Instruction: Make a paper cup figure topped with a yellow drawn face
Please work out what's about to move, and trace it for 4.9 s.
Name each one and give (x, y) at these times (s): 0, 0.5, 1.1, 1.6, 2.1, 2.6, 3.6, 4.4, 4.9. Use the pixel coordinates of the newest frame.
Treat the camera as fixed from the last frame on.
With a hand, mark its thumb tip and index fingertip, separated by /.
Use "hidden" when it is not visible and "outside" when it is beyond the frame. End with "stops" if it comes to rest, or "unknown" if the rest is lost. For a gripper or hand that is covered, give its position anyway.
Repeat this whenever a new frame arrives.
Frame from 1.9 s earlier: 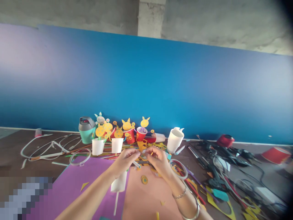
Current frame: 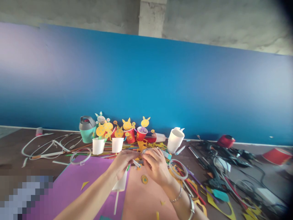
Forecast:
left hand: (141, 155)/(141, 157) (140, 154)/(141, 155) (139, 149)/(140, 150) (142, 152)/(141, 153) (142, 154)/(139, 155) (141, 157)/(138, 159) stops

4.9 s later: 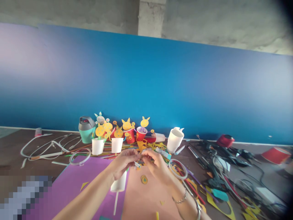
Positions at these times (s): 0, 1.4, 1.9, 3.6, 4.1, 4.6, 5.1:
white paper cup figure with yellow face and straw: (119, 182) (119, 182) (119, 182) (122, 180) (134, 165) (138, 169) (141, 173)
left hand: (142, 155)/(138, 159) (143, 152)/(142, 158) (141, 151)/(140, 159) (124, 171)/(117, 153) (135, 167)/(121, 145) (138, 176)/(126, 153) (142, 181)/(130, 154)
right hand: (143, 157)/(140, 159) (142, 157)/(140, 159) (142, 157)/(142, 161) (147, 151)/(147, 157) (149, 149)/(147, 150) (154, 148)/(150, 149) (154, 148)/(148, 144)

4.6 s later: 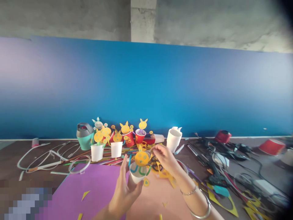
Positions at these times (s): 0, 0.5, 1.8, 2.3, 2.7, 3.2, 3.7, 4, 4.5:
white paper cup figure with yellow face and straw: (139, 172) (141, 176) (141, 176) (142, 178) (143, 179) (143, 179) (142, 178) stops
left hand: (139, 179)/(126, 157) (144, 184)/(130, 158) (143, 183)/(129, 160) (144, 185)/(130, 160) (145, 186)/(131, 160) (145, 187)/(131, 161) (144, 185)/(129, 160) (146, 190)/(130, 160) (144, 185)/(130, 160)
right hand: (153, 150)/(150, 151) (153, 150)/(147, 146) (150, 150)/(147, 150) (147, 157)/(146, 150) (149, 157)/(148, 149) (149, 157)/(150, 150) (146, 154)/(147, 152) (146, 154)/(152, 160) (146, 154)/(146, 155)

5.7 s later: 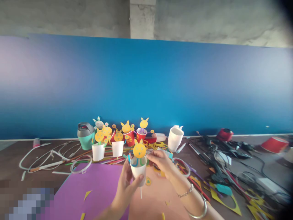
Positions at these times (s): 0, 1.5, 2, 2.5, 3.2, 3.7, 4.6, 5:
white paper cup figure with yellow face and straw: (139, 169) (140, 172) (134, 166) (129, 169) (119, 175) stops
thin white tape roll: (181, 168) (181, 168) (181, 168) (181, 168) (181, 168) (181, 168) (160, 157) (151, 153)
small yellow paper disc: (148, 181) (148, 181) (148, 181) (148, 180) (147, 155) (139, 151) (142, 152) (143, 152)
left hand: (140, 173)/(131, 154) (144, 177)/(131, 158) (138, 168)/(126, 152) unknown
right hand: (145, 154)/(150, 160) (142, 158)/(141, 156) (148, 151)/(148, 158) (153, 178)/(148, 178) (149, 161)/(148, 155) (163, 152)/(160, 154) (172, 159)/(170, 159) unknown

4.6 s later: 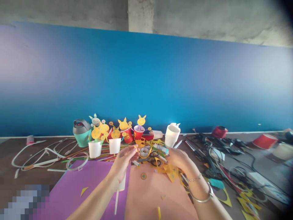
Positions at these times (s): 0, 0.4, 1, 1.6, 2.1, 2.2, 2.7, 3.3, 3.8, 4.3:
thin white tape roll: (157, 154) (148, 150) (143, 148) stops
small yellow paper disc: (138, 149) (140, 149) (137, 147) hidden hidden hidden hidden hidden (133, 149) (133, 154)
left hand: (138, 148)/(138, 146) (141, 153)/(144, 146) (140, 150)/(141, 145) (145, 160)/(148, 152) (143, 157)/(145, 149) (144, 160)/(147, 151) (141, 156)/(142, 151) (142, 158)/(143, 151) (134, 151)/(136, 148) (140, 155)/(140, 153)

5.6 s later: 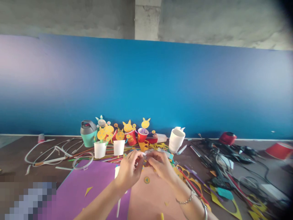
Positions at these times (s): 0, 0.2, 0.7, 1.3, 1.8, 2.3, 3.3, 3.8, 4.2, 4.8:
thin white tape roll: (147, 157) (148, 156) (148, 158) (169, 157) (166, 157) (175, 161) stops
small yellow paper disc: hidden hidden hidden (140, 153) (140, 155) (141, 157) (142, 160) (142, 160) (143, 160) (144, 156)
left hand: (141, 159)/(142, 162) (140, 160)/(141, 163) (140, 161)/(141, 164) (141, 151)/(137, 155) (144, 155)/(141, 158) (146, 156)/(143, 162) (142, 154)/(147, 155) (141, 152)/(147, 154) (142, 154)/(148, 155) (147, 158)/(147, 156)
right hand: (147, 158)/(145, 162) (147, 159)/(147, 163) (146, 159)/(147, 163) (172, 164)/(169, 160) (171, 163)/(169, 161) (147, 157)/(147, 159) (149, 155)/(148, 158) (148, 158)/(146, 161) (148, 159)/(147, 162) (146, 155)/(145, 158)

